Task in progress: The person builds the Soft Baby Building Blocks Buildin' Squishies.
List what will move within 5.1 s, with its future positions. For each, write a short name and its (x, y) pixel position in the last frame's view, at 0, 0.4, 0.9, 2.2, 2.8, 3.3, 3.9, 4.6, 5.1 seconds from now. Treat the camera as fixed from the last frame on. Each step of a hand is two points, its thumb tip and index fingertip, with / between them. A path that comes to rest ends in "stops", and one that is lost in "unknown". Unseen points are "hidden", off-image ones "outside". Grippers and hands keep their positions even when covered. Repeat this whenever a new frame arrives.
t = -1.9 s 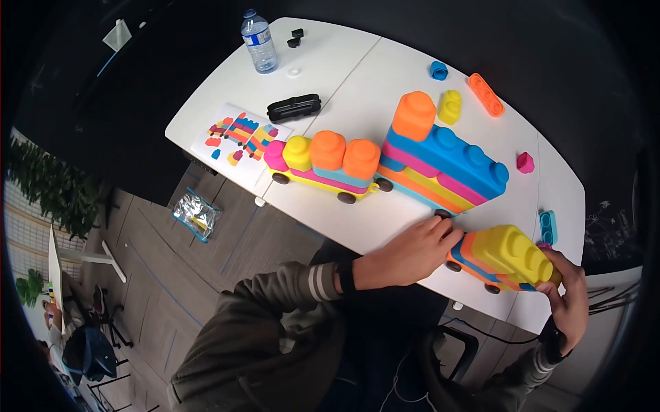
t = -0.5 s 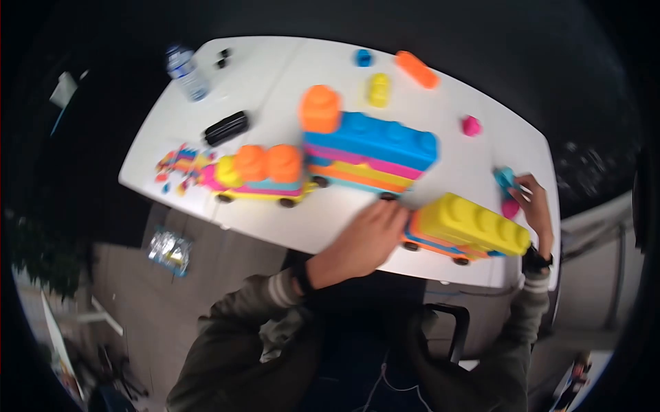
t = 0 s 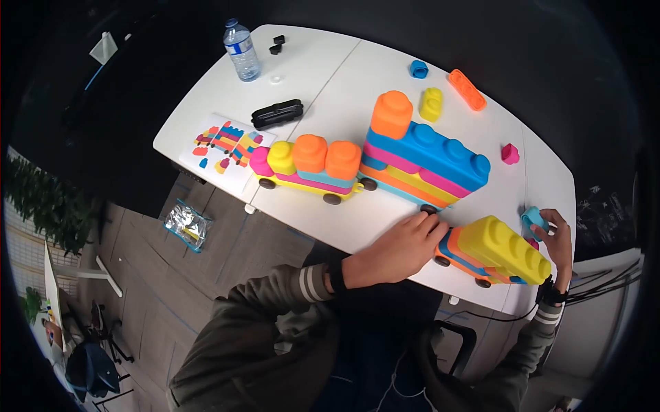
light blue two-stud block: (533, 221) (556, 241) (532, 253) (531, 255) (531, 255) (535, 247) (565, 214) stops
small pink block: (533, 244) hidden hidden (533, 245) (556, 274) (557, 265) (577, 242) stops
block train car with orange base and yellow top: (490, 254) (490, 254) (490, 254) (490, 254) (490, 254) (490, 252) (530, 224) (533, 218) (533, 218)
small block train car with yellow base and orange top: (307, 168) (307, 168) (307, 168) (307, 168) (307, 168) (307, 168) (307, 168) (326, 177) (323, 179)
left hand: (426, 247)/(436, 230) (428, 245)/(432, 235) (432, 243)/(438, 230) (433, 246)/(439, 236) (425, 247)/(430, 234) (427, 246)/(433, 232) (421, 254)/(420, 248) (317, 199)/(310, 142) (320, 205)/(317, 154)
right hand: (535, 225)/(540, 211) (539, 266)/(567, 207) (512, 284)/(537, 234) (525, 254)/(531, 232) (536, 290)/(559, 250) (523, 273)/(548, 239) (556, 243)/(578, 222) (458, 214)/(491, 167) (445, 211)/(444, 175)

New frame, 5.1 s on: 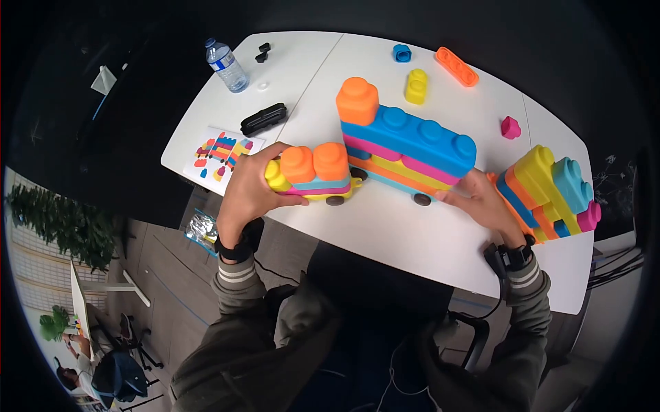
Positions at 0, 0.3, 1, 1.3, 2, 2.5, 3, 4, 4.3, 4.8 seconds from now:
tall block train car with blue top: (404, 151) (428, 154) (431, 160) (433, 160) (427, 158) (425, 159) (422, 158) stops
right hand: (435, 195)/(432, 158) (455, 192)/(453, 165) (460, 196)/(457, 162) (459, 196)/(458, 163) (452, 199)/(455, 163) (449, 206)/(455, 167) (446, 205)/(451, 164) (443, 204)/(447, 165) stops

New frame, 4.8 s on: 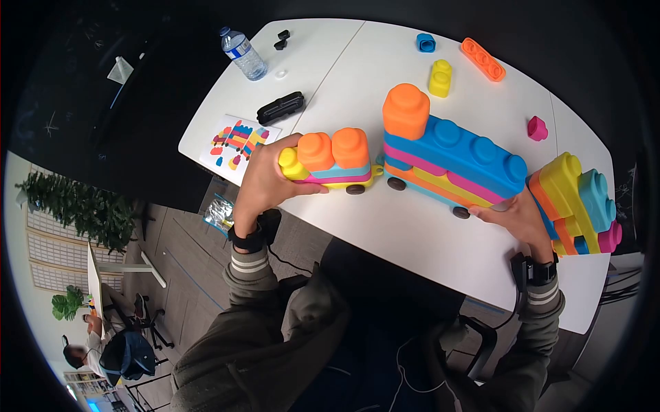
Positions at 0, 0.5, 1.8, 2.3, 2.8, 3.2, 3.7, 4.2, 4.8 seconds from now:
tall block train car with blue top: (450, 161) (451, 162) (451, 162) (450, 162) (452, 163) (451, 163) (454, 172) (454, 172) (480, 198)
left hand: (327, 190)/(315, 144) (328, 190)/(317, 144) (325, 179)/(312, 134) (324, 189)/(314, 142) (327, 194)/(318, 151) (325, 196)/(322, 152) (322, 187)/(312, 142) (323, 192)/(318, 146) (412, 238)/(437, 122)
right hand: (470, 212)/(475, 172) (471, 213)/(476, 172) (471, 214)/(475, 179) (470, 211)/(474, 175) (469, 210)/(468, 175) (469, 213)/(468, 176) (472, 212)/(474, 179) (472, 210)/(473, 178) (593, 210)/(621, 181)

